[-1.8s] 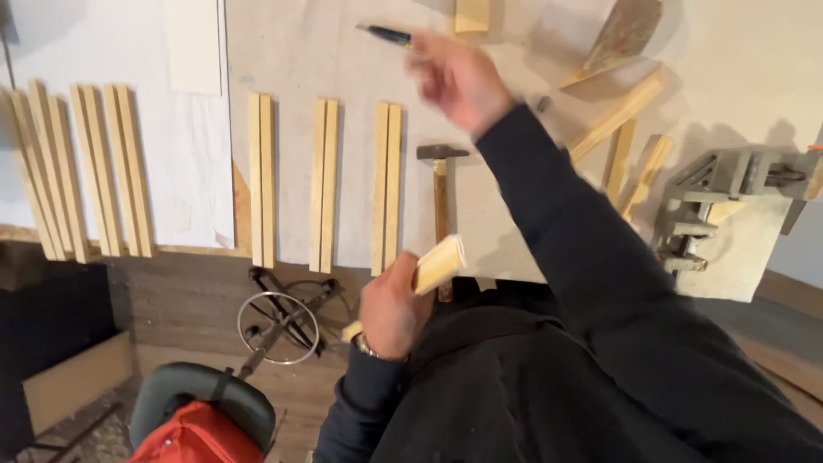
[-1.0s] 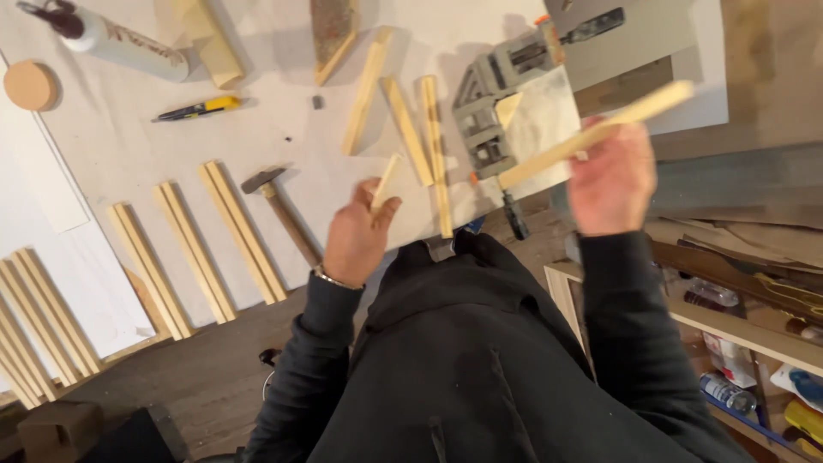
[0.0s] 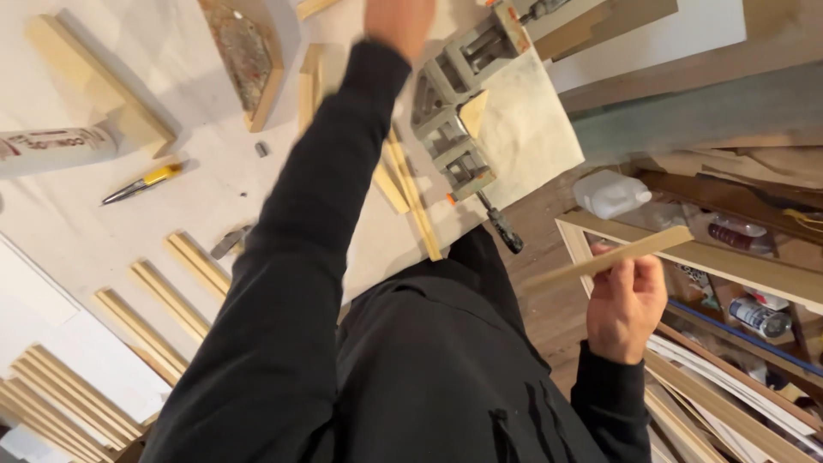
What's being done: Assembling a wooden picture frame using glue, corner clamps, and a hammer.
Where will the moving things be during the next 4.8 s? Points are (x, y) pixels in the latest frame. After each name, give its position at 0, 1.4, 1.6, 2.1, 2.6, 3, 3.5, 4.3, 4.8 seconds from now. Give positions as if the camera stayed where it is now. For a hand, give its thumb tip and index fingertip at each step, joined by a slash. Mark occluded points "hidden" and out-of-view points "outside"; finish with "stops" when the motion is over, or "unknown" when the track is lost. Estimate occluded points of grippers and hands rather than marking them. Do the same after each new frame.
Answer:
short wooden frame strip: (607, 260) (448, 145) (457, 145) (459, 127) (436, 148) stops
long wooden frame strip: (411, 193) (665, 99) (663, 26) (497, 9) (472, 4) (435, 32) stops
thick mitred wooden block: (310, 87) (310, 87) (310, 87) (310, 87) (347, 89) (407, 90) (484, 177) (492, 146) (484, 146)
paint-stained wooden triangle: (247, 58) (247, 58) (247, 58) (247, 58) (247, 58) (247, 58) (247, 58) (247, 58) (280, 58)
right hand: (626, 260)/(622, 258) (593, 159)/(599, 128) (619, 61)/(642, 15) (497, 22)/(513, 21) (482, 28)/(491, 4) (494, 87)/(497, 50) (495, 186)/(480, 165) (521, 140)/(523, 118) (510, 139)/(511, 122)

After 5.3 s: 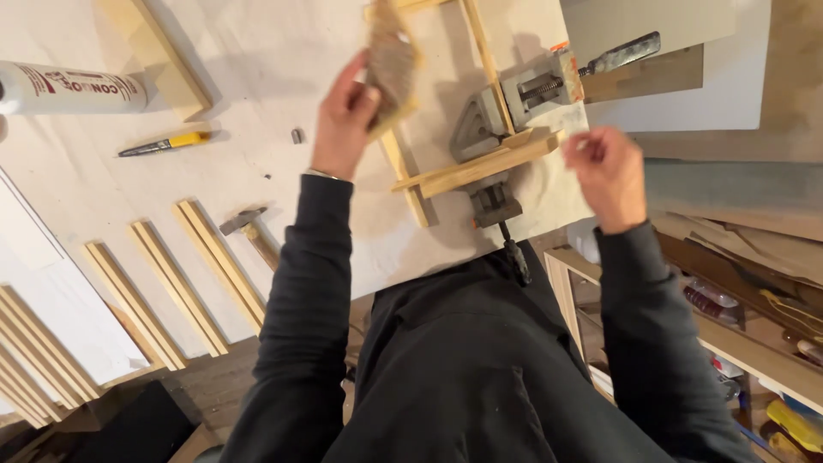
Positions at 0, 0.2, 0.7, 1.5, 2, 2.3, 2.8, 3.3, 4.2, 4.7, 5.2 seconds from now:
short wooden frame strip: (450, 170) (450, 170) (449, 160) (446, 146) (425, 160) (419, 160) hidden hidden hidden hidden hidden
long wooden frame strip: (487, 62) (487, 62) outside (482, 32) stops
paint-stained wooden triangle: (391, 71) (459, 81) (471, 87) (467, 103) (452, 133) (450, 133) (470, 109) (481, 86) (487, 88) (482, 98) (482, 88)
black clamp screw handle: (517, 262) (517, 262) (517, 262) (517, 262) (517, 262) (517, 262) (517, 262) (503, 248) (509, 247) (511, 243) (506, 238)
left hand: (369, 93)/(357, 50) (431, 107)/(427, 58) (446, 119)/(448, 67) (415, 185)/(413, 133) (385, 180)/(399, 166) (383, 182)/(396, 163) (430, 158)/(413, 112) (498, 126)/(455, 62) (506, 124)/(460, 64) (499, 153)/(455, 69) (499, 128)/(451, 70)
right hand: (562, 145)/(568, 142) (540, 53)/(552, 36) (466, 13)/outside (479, 61)/(473, 9) (471, 152)/(441, 121) (468, 151)/(438, 123) (537, 167)/(550, 164) (491, 248)/(509, 240) (524, 231)/(498, 250) (498, 239)/(513, 237) (482, 240)/(494, 256)

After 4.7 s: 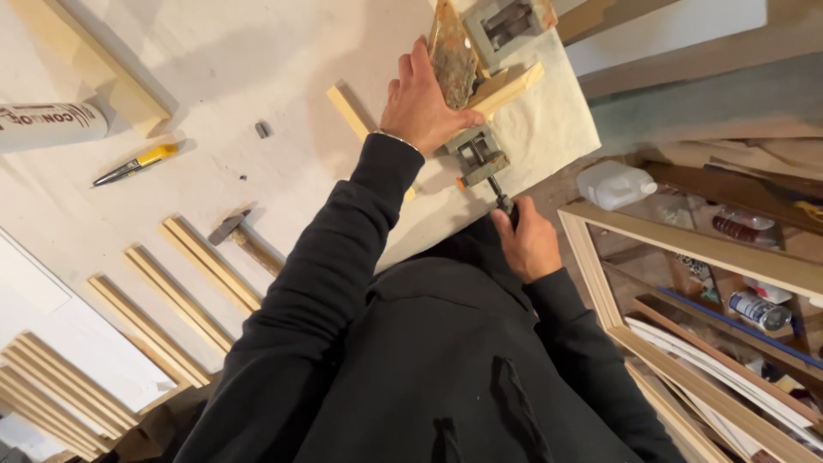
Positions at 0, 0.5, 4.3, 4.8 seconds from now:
paint-stained wooden triangle: (451, 58) (451, 46) hidden (454, 117)
black clamp screw handle: hidden hidden outside (607, 3)
left hand: (482, 116)/(418, 29) (478, 88)/(415, 30) unknown
right hand: (497, 209)/(514, 204) (482, 212)/(498, 226) outside outside

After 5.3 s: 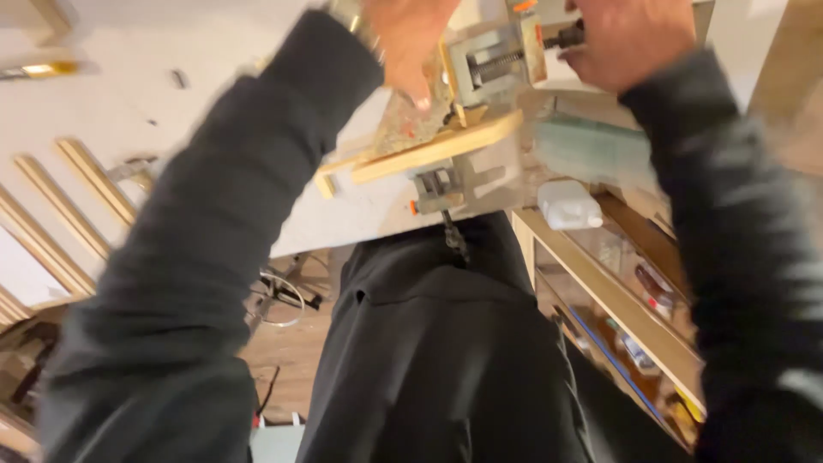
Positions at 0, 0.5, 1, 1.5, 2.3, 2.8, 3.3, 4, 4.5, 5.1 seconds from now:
short wooden frame strip: (402, 149) (417, 146) (410, 145) (418, 138) (415, 141) (413, 134) (403, 122) (400, 115) stops
thick mitred wooden block: (440, 149) (440, 149) (440, 149) (440, 149) (423, 156) (419, 148) (403, 144) (389, 137) stops
paint-stained wooden triangle: (422, 113) (432, 82) stops
black clamp screw handle: (457, 244) (468, 239) (466, 233) hidden hidden hidden hidden (488, 238) (485, 237) (481, 241)
right hand: (574, 62)/(579, 37) (470, 243)/(466, 244) (457, 233)/(469, 241) (432, 194)/(523, 138) (428, 179)/(468, 133) (438, 177)/(473, 135) (443, 180)/(478, 140) (467, 232)/(459, 246) (457, 236)/(478, 235) (458, 228)/(458, 255)

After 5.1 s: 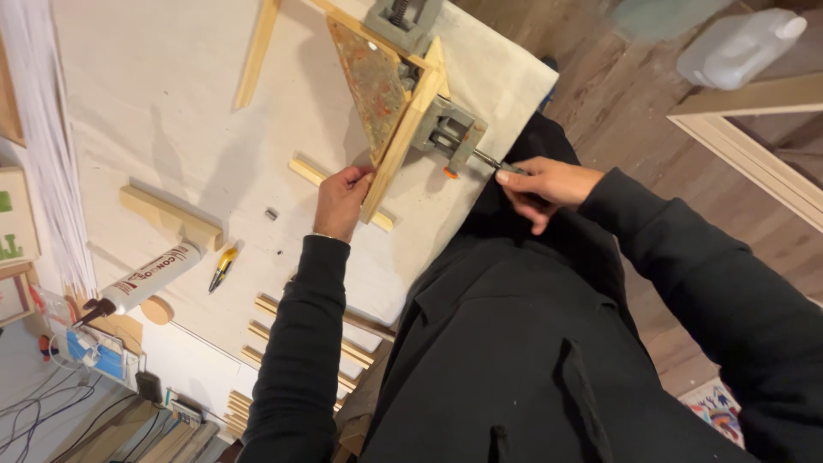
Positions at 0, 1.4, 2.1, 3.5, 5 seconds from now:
short wooden frame strip: (396, 126) (403, 134) hidden hidden (450, 91)
thick mitred wooden block: (401, 144) (401, 144) (422, 107) (433, 111) (455, 102)
black clamp screw handle: (514, 174) (498, 176) (496, 176) (500, 189) (542, 197)
left hand: (370, 175)/(376, 171) (370, 174)/(376, 171) (433, 129)/(415, 81) (420, 129)/(412, 90) (542, 191)/(534, 195)
right hand: (500, 176)/(522, 199) (481, 187)/(492, 184) (480, 189)/(493, 185) (461, 43)/(457, 32) outside

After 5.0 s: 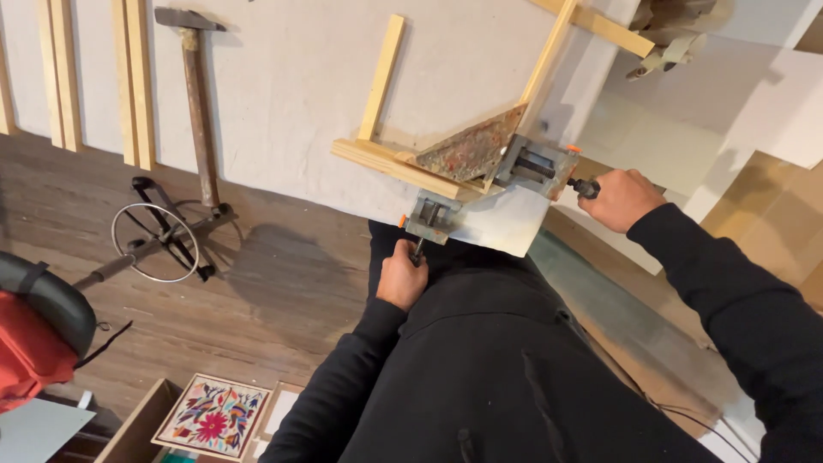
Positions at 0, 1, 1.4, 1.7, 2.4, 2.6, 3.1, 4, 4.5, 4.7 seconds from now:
hammer with wooden handle: (198, 103) (198, 103) (198, 103) (198, 103) (198, 103) (149, 50) (175, 58) (292, 90) (459, 164) (478, 163)
black clamp screw handle: (415, 256) (411, 247) (411, 247) (418, 230) (393, 229) (393, 229) (393, 229) hidden hidden hidden
black clamp screw handle: (592, 190) (536, 101) stops
tiny dark V-nail: hidden hidden outside outside hidden hidden hidden (207, 127) (402, 180) (431, 183)
left hand: (423, 255)/(415, 250) (243, 17)/outside outside (230, 16)/(231, 9) (198, 93)/(201, 89) (195, 109)/(197, 103) (224, 159)/(231, 160) (256, 165)/(246, 144) (398, 205)/(400, 178) (418, 201)/(421, 187)
right hand: (582, 199)/(599, 202) (528, 277)/(545, 270) (443, 252)/(444, 249) (418, 212)/(411, 224) (415, 224)/(443, 220) (386, 194)/(396, 194) (225, 124)/(241, 117) (276, 150)/(274, 163) (413, 196)/(409, 206) (436, 201)/(432, 214)

